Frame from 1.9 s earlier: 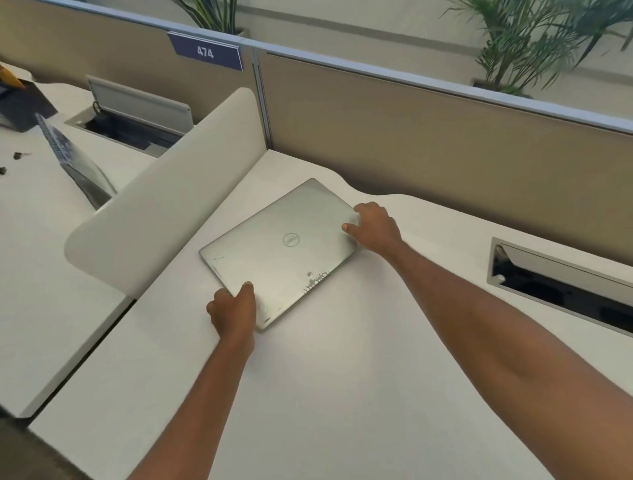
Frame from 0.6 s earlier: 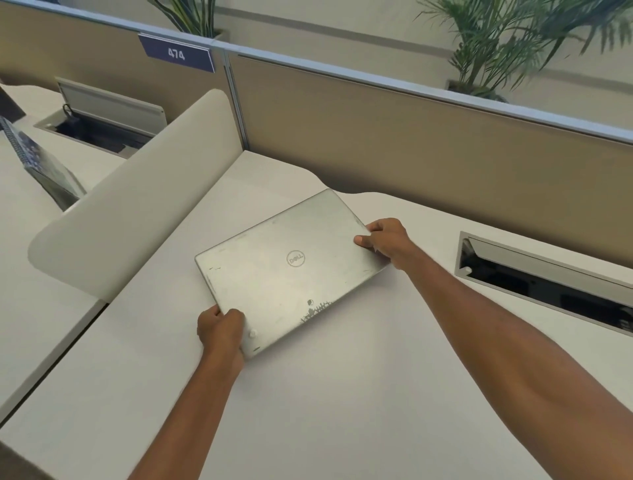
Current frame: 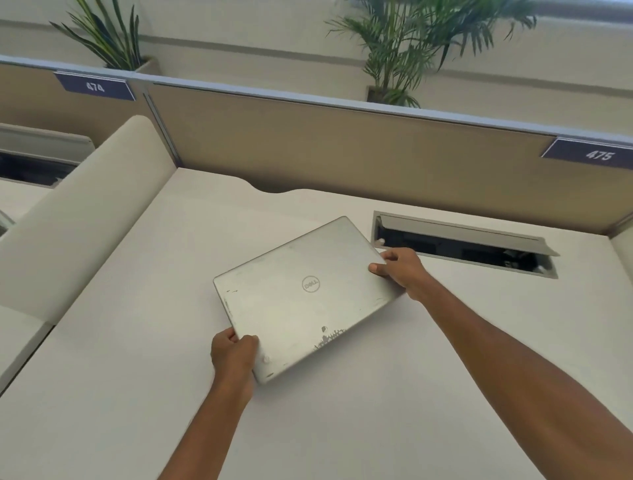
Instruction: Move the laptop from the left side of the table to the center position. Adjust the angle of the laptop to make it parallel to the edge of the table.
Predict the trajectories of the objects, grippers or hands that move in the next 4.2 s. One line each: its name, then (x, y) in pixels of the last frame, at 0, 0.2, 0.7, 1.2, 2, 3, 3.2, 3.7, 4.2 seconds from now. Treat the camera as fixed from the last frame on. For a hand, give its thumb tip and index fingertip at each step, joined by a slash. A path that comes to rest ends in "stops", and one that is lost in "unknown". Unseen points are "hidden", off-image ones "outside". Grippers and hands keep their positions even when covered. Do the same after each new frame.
silver Dell laptop: (311, 285) (341, 303) (404, 340) (414, 350) (416, 352) (422, 356) (426, 359) (428, 364) (433, 365)
left hand: (258, 346)/(262, 333) (289, 363)/(290, 353) (346, 390)/(337, 376) (351, 402)/(343, 386) (380, 311)/(368, 293) (383, 343)/(372, 341) (384, 362)/(368, 361) (383, 376)/(368, 378) (397, 315)/(385, 298)
right hand: (369, 267)/(377, 266) (403, 285)/(410, 282) (469, 337)/(477, 336) (478, 349)/(488, 347) (450, 423)/(460, 420) (476, 380)/(477, 383) (479, 367)/(482, 371) (486, 366)/(490, 367) (474, 433)/(481, 428)

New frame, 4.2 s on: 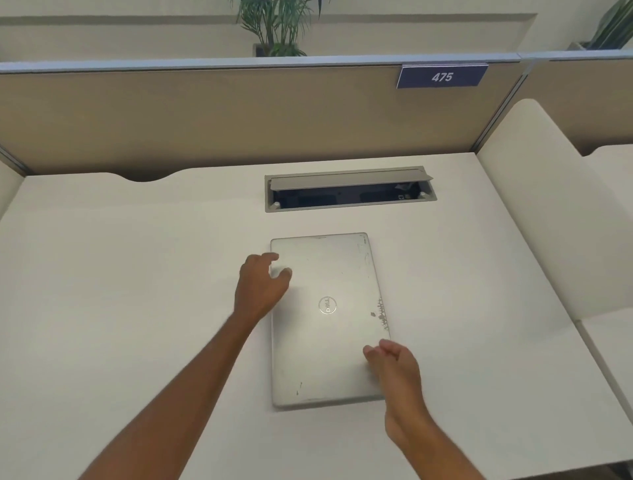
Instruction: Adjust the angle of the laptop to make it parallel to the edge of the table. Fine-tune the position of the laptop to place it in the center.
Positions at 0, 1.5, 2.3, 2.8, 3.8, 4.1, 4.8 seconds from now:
silver Dell laptop: (327, 307) (331, 311) (349, 296) stops
left hand: (287, 271)/(278, 259) (291, 263)/(288, 264) (272, 318)/(266, 320) (283, 325)/(284, 318) (295, 367)/(274, 321) (293, 368)/(273, 320) (290, 367)/(272, 321)
right hand: (366, 354)/(376, 348) (383, 382)/(382, 389) (422, 290)/(423, 295) (422, 283)/(423, 286) (409, 355)/(426, 309) stops

